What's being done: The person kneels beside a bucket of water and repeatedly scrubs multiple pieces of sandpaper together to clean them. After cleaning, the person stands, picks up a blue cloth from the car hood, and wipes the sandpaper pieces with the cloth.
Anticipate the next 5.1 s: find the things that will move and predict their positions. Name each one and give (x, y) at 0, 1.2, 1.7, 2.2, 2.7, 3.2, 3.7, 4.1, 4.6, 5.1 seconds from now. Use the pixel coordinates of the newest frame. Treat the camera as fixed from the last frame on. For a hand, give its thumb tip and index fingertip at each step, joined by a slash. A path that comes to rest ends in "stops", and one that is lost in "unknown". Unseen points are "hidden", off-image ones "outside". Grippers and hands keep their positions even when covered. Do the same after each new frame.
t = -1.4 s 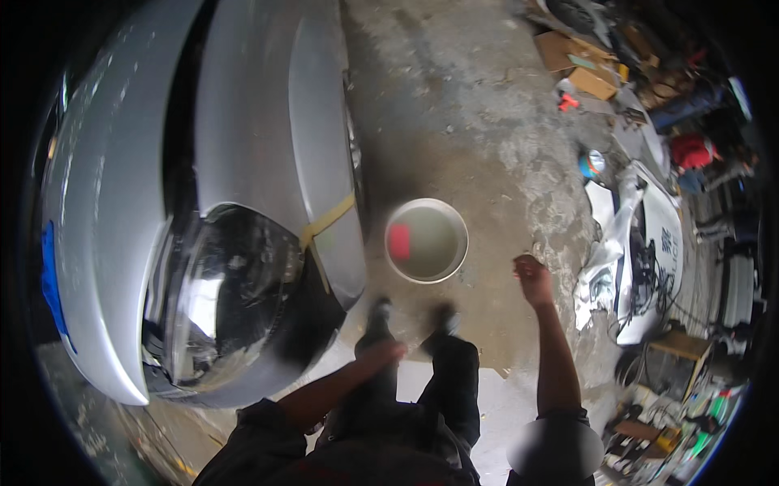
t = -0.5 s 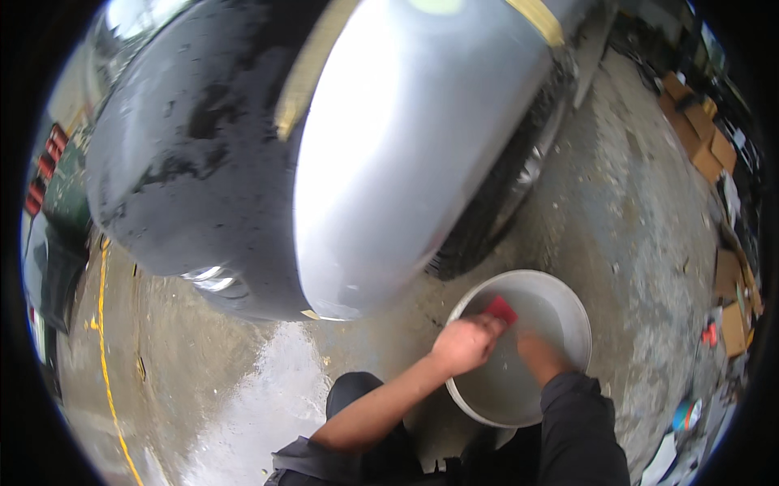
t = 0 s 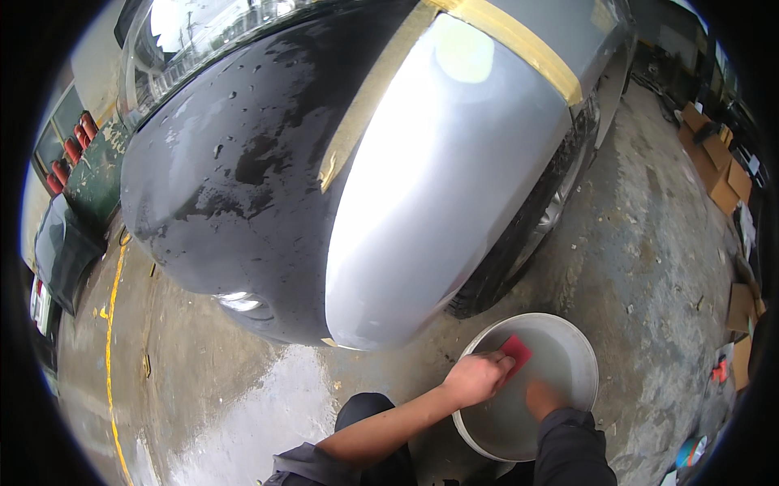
red and black sanding block: (512, 357) (511, 364) (514, 357) (514, 360) (512, 355) (504, 351) (489, 388) (497, 381) stops
light gray sandpaper piece: hidden hidden hidden hidden hidden (545, 364) (544, 367) (573, 358) (562, 368) (543, 361)
dark gray sandpaper piece: hidden hidden hidden hidden hidden hidden hidden (528, 354) (520, 345) (518, 393)
left hand: (499, 376)/(505, 366) (499, 379)/(504, 367) (498, 381)/(505, 368) (498, 383)/(508, 365) (499, 379)/(503, 369) (494, 381)/(495, 373) (539, 364)/(537, 366) (527, 346)/(526, 347) (534, 358)/(536, 348) (534, 380)/(534, 369)
right hand: (525, 397)/(528, 394) (533, 404)/(536, 403) (536, 410)/(541, 411) (527, 408)/(533, 410) (521, 394)/(528, 395) (549, 369)/(555, 378) (547, 361)/(537, 363) (574, 358)/(570, 360) (567, 363)/(558, 359) (542, 363)/(538, 368)

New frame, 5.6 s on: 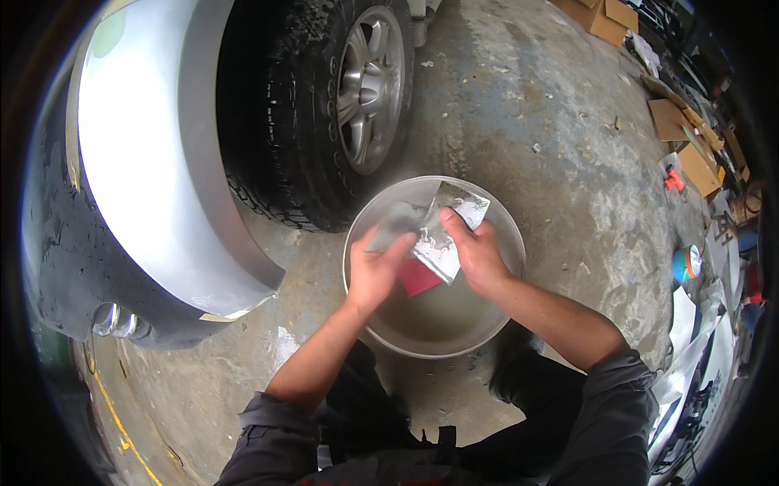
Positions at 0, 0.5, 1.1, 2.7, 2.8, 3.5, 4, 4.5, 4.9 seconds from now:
light gray sandpaper piece: (449, 231) (438, 240) (445, 236) (450, 235) (450, 236) (438, 239) (454, 230) (453, 233) (430, 252)
dark gray sandpaper piece: (397, 228) (420, 277) hidden (412, 253) (413, 254) (413, 282) (411, 252) (415, 263) (406, 281)
left hand: (416, 238)/(413, 220) (426, 257)/(427, 245) (420, 244)/(412, 219) (415, 235)/(416, 221) (415, 235)/(416, 220) (418, 243)/(418, 224) (418, 243)/(417, 222) (423, 250)/(430, 221) (386, 223)/(422, 214)
right hand: (443, 213)/(434, 213) (425, 230)/(425, 230) (443, 212)/(434, 219) (442, 219)/(436, 228) (444, 219)/(437, 230) (425, 228)/(428, 233) (444, 208)/(440, 230) (445, 218)/(434, 218) (422, 232)/(422, 230)

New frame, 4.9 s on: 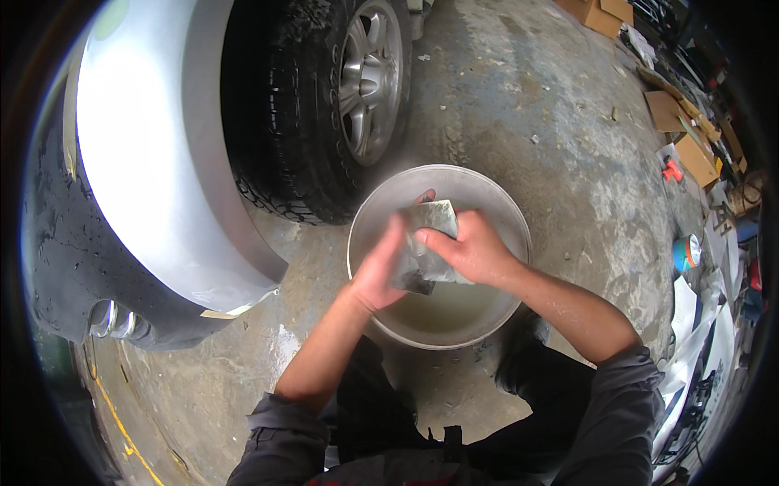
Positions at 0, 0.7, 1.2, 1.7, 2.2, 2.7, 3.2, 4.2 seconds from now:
light gray sandpaper piece: (437, 239) (440, 250) (433, 261) (440, 266) (442, 270) (442, 268) (435, 272) (441, 245)
dark gray sandpaper piece: (413, 270) (419, 241) (426, 215) (420, 225) (420, 231) (412, 227) (400, 227) (396, 231)
left hand: (392, 211)/(427, 202) (382, 201)/(434, 206) (373, 199)/(430, 205) (385, 203)/(430, 205) (394, 205)/(436, 208) (384, 203)/(430, 195) (367, 205)/(406, 182) (361, 204)/(408, 188)
right hand: (428, 219)/(427, 217) (434, 227)/(441, 222) (425, 224)/(427, 216) (432, 246)/(439, 238) (437, 257)/(449, 249) (437, 260)/(440, 247) (424, 262)/(423, 250) (415, 250)/(413, 244)

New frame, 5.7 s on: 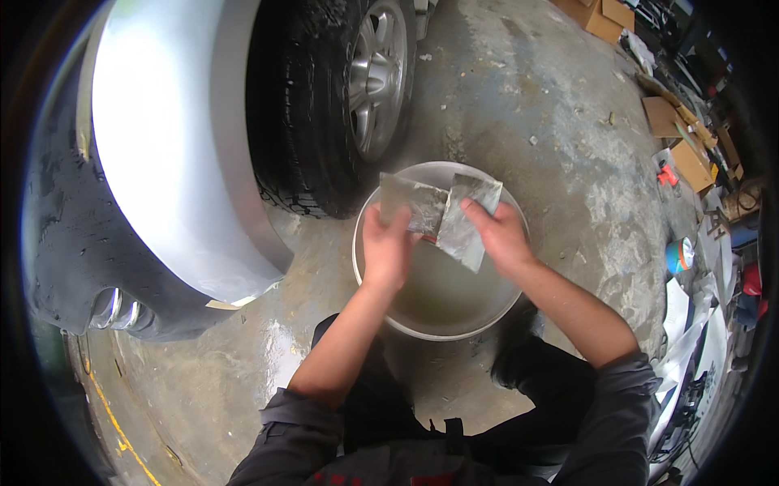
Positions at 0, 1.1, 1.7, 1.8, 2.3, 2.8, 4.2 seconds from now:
light gray sandpaper piece: (467, 221) (488, 241) (467, 241) (476, 236) (453, 258) (449, 266) (458, 266)
dark gray sandpaper piece: (411, 204) (453, 264) (437, 273) (436, 267) (427, 260) (448, 225) (439, 235)
left hand: (404, 211)/(397, 200) (457, 243)/(459, 221) (442, 241)/(453, 222) (433, 236)/(451, 220) (413, 209)/(463, 215) (400, 204)/(455, 215) (427, 223)/(456, 211)
right hand: (468, 200)/(462, 212) (489, 227)/(481, 226) (465, 226)/(458, 225) (473, 220)/(463, 219) (458, 235)/(454, 228) (445, 252)/(446, 241) (460, 254)/(462, 243)

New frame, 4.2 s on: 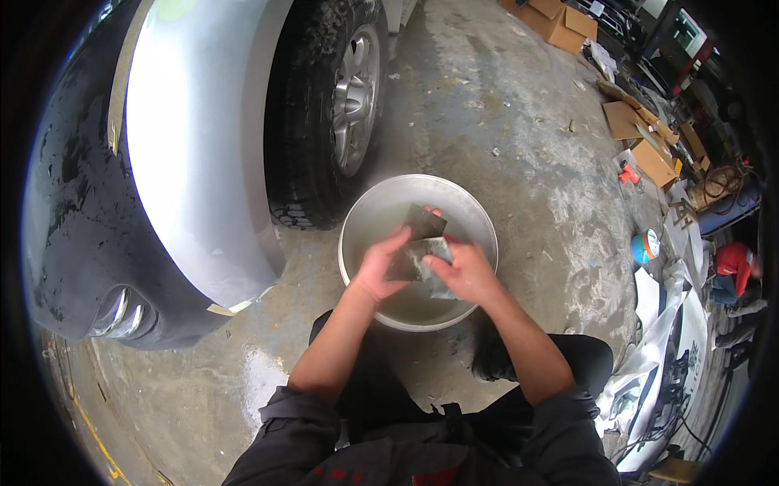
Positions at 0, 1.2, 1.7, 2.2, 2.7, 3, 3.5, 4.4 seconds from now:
light gray sandpaper piece: (435, 264) (448, 258) (443, 259) (425, 272) (415, 275) (425, 263) (429, 257) (456, 238)
dark gray sandpaper piece: (416, 237) (413, 239) (409, 236) (412, 226) (401, 225) (408, 215) (416, 221) (418, 229)
left hand: (406, 226)/(430, 215) (404, 221)/(428, 207) (397, 220)/(419, 196) (395, 219)/(414, 197) (386, 217)/(404, 192) (369, 207)/(406, 191) (374, 201)/(432, 204) (420, 233)/(421, 222)
right hand: (436, 253)/(436, 244) (434, 255)/(433, 246) (427, 255)/(425, 244) (426, 257)/(426, 242) (416, 255)/(415, 251) (413, 251)/(410, 246) (418, 250)/(418, 242) (462, 219)/(455, 222)

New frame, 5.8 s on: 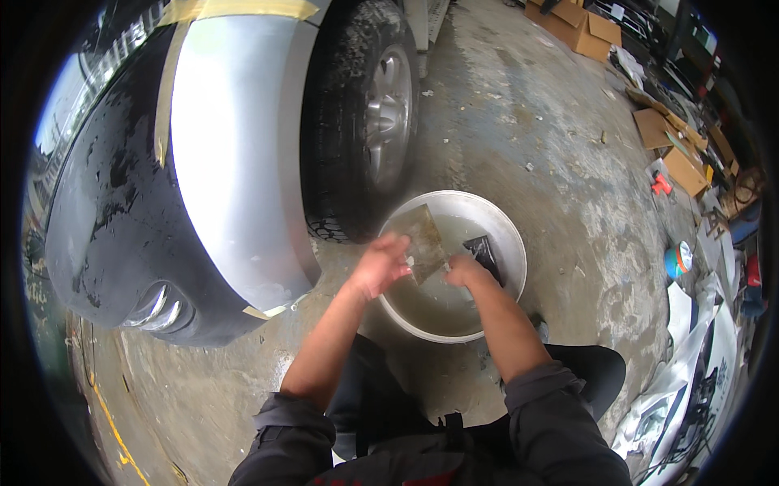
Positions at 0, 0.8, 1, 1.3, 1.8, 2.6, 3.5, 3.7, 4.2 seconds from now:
light gray sandpaper piece: (450, 272) (464, 266) (472, 252) (463, 270) (485, 246) (481, 238) (476, 249) (481, 253) (485, 256)
dark gray sandpaper piece: (419, 242) (464, 226) (448, 243) (431, 242) (457, 238) (450, 229) (450, 232) (455, 235) hidden
left hand: (406, 236)/(407, 242) (433, 219)/(463, 236) (415, 218)/(460, 230) (424, 224)/(415, 219) (460, 244)/(460, 246) (446, 236)/(448, 225) (452, 242)/(444, 238) (464, 244)/(456, 228) (471, 261)/(471, 246)
right hand: (443, 276)/(449, 272) (465, 252)/(462, 246) (461, 245)/(457, 243) (463, 253)/(458, 250) (490, 229)/(485, 225) (486, 220)/(479, 219) (484, 242)/(485, 219) (485, 232)/(479, 237) (479, 242)/(480, 246)

